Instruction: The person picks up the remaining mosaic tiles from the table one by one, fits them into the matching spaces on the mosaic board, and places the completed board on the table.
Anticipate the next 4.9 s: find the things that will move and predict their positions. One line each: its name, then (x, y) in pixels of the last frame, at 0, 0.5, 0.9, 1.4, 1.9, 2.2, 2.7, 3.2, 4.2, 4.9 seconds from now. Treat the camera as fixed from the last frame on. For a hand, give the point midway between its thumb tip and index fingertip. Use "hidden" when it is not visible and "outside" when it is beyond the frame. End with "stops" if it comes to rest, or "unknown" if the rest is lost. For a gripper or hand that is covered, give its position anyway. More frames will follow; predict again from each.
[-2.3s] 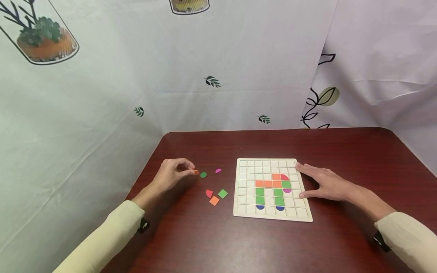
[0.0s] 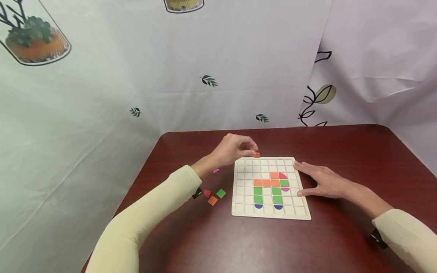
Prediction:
orange square tile: (257, 155) (266, 164) (267, 171) (266, 173) stops
left hand: (254, 154) (265, 163) (266, 170) (265, 172) (265, 173) (265, 174) (265, 175) (262, 168) (242, 149) (219, 158)

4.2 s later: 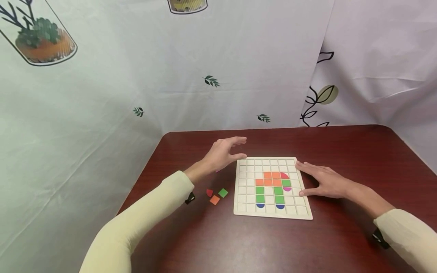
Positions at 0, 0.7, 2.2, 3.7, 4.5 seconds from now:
left hand: (244, 149) (222, 158) (212, 201) (213, 204) (211, 205)

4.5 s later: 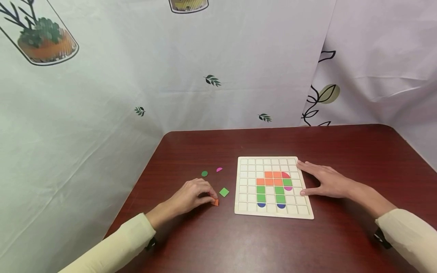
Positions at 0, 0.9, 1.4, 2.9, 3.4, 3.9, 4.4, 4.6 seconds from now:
orange square tile: (215, 202) (218, 176) (227, 163) (262, 173) stops
left hand: (212, 204) (213, 177) (222, 164) (261, 172) stops

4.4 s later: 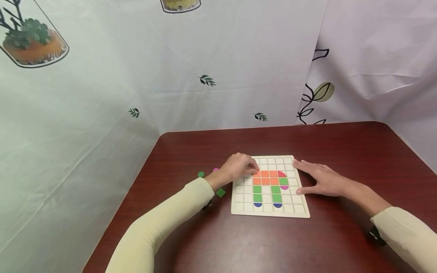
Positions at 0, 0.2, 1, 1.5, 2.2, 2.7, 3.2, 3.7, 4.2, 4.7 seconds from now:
left hand: (256, 173) (256, 173) (256, 164) (250, 158) (231, 163) (215, 176) (207, 189) (205, 195) stops

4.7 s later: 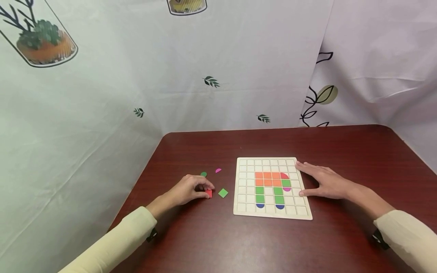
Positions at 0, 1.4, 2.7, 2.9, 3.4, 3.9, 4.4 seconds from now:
red quarter-circle tile: (209, 193) (215, 179) (241, 162) (245, 162) (251, 168) (252, 173) (252, 175)
left hand: (208, 196) (212, 181) (238, 162) (243, 162) (250, 168) (251, 173) (253, 173)

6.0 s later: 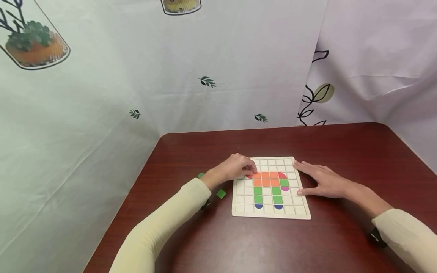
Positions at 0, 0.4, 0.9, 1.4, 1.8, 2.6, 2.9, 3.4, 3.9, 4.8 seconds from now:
left hand: (253, 175) (255, 168) (252, 158) (242, 159) (228, 168) (217, 189) (217, 194) stops

